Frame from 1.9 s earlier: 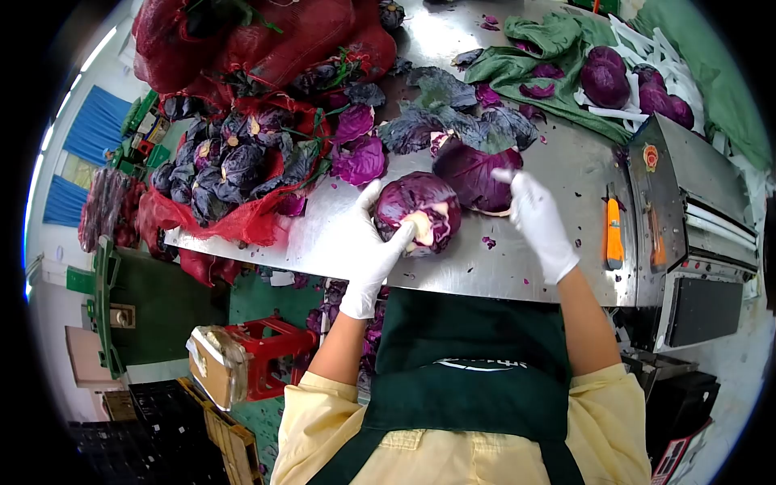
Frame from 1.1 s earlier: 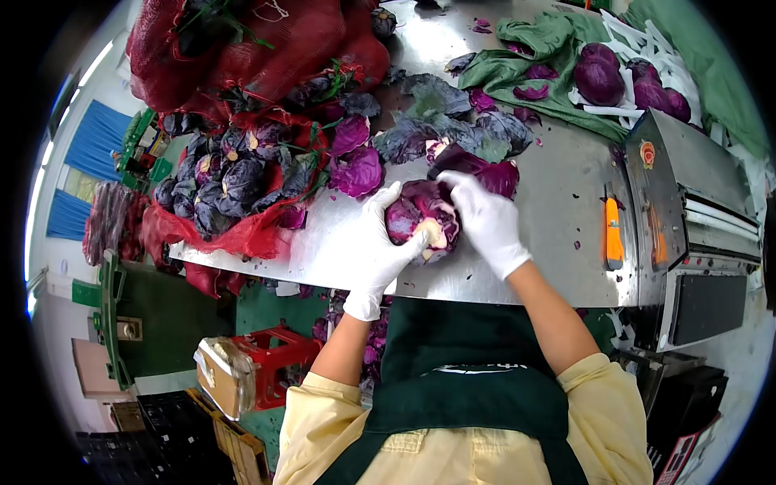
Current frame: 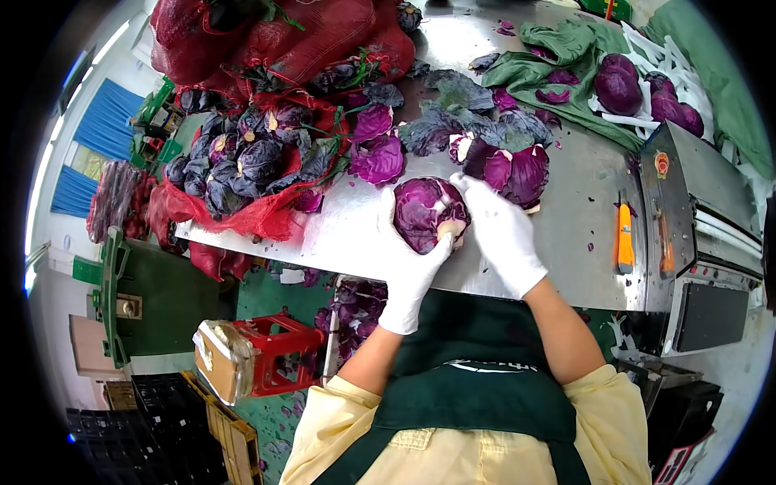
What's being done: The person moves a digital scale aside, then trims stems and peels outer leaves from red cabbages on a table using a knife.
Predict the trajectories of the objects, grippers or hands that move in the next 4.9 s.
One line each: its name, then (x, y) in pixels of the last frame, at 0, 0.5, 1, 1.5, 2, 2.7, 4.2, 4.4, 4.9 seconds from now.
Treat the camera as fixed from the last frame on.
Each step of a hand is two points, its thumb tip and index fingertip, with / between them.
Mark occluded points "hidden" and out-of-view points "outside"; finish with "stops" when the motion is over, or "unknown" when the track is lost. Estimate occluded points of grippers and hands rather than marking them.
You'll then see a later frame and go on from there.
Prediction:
red cabbage head: (430, 215) (432, 214) (424, 204) (444, 205) (453, 206) (446, 222) (416, 228) (414, 227) (393, 231)
curved knife with wooden handle: (475, 181) (470, 197) (495, 168) (454, 181) (469, 173) (488, 153) (447, 177) (435, 187) (456, 189)
small torn purple cabbage leaf: hidden hidden (484, 189) (488, 208) (494, 247) stops
left hand: (447, 236)/(385, 193) (455, 239)/(398, 192) (418, 210)/(391, 169) (445, 211)/(426, 164) (450, 217)/(432, 165) (457, 238)/(429, 198) (418, 243)/(391, 198) (420, 241)/(392, 194) (383, 246)/(354, 203)
right hand: (479, 184)/(470, 173) (456, 197)/(471, 190) (515, 185)/(520, 192) (469, 192)/(470, 173) (490, 179)/(486, 166) (498, 160)/(496, 159) (446, 200)/(443, 198) (447, 209)/(439, 192) (453, 196)/(460, 201)

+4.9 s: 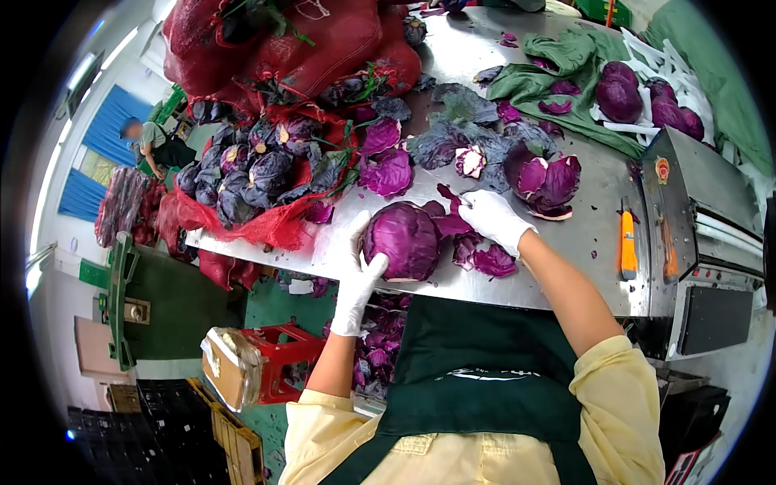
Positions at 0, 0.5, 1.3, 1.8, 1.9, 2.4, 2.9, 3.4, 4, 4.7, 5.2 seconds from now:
red cabbage head: (401, 241) (392, 229) (412, 228) (418, 225) (417, 225) (421, 233) (423, 227) (419, 232) (432, 251) (418, 251) (418, 225)
curved knife with wooden handle: (462, 200) (452, 191) (434, 176) (428, 204) (425, 205) (461, 146) (439, 202) (491, 177) (472, 189) (448, 205) (438, 208)
ragged purple cabbage leaf strip: (450, 216) (445, 207) (489, 195) (489, 195) (489, 195) (489, 195) (489, 195) hidden hidden hidden hidden
left hand: (392, 255)/(364, 214) (400, 237)/(367, 194) (392, 220)/(372, 200) (406, 211)/(388, 196) (407, 212)/(388, 196) (409, 232)/(391, 205) (420, 222)/(389, 201) (400, 238)/(385, 212) (432, 283)/(414, 226) (426, 274)/(386, 213) (441, 246)/(393, 199)
right hand: (460, 207)/(466, 212) (461, 199)/(466, 204) (443, 198)/(432, 184) (445, 211)/(438, 186) (441, 213)/(437, 184) (466, 156)/(463, 151) (459, 218)/(457, 200) (481, 182)/(492, 181) (444, 179)/(453, 181) (440, 227)/(436, 211) (435, 236)/(450, 213)

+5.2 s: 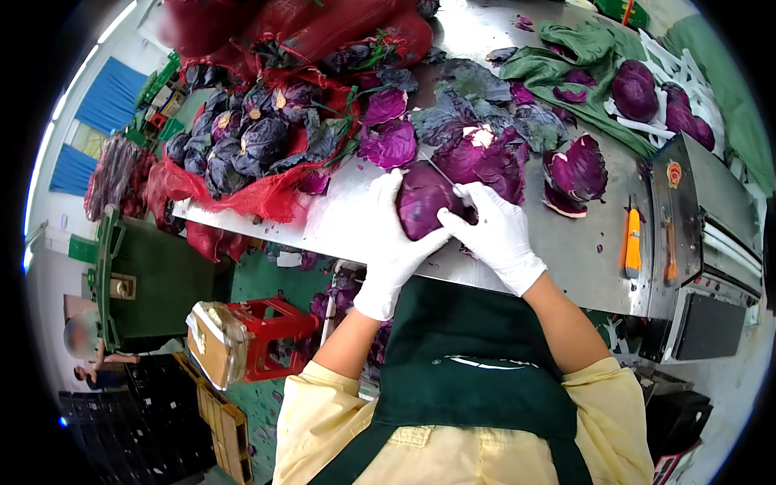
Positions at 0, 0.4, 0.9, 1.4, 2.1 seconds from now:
red cabbage head: (428, 201) (437, 208) (441, 213) (390, 219) (429, 212)
curved knife with wooden handle: (451, 186) (513, 155) (528, 162) (440, 171) (484, 204)
purple cabbage leaf: hidden hidden (523, 202) (542, 200) (542, 200)
left hand: (450, 227)/(404, 171) (458, 246)/(423, 184) (440, 240)/(397, 186) (384, 231)/(334, 195) (373, 193)/(392, 176)
right hand: (447, 215)/(463, 192) (503, 175)/(511, 179) (532, 171)/(534, 165) (432, 191)/(424, 177) (479, 189)/(460, 196)

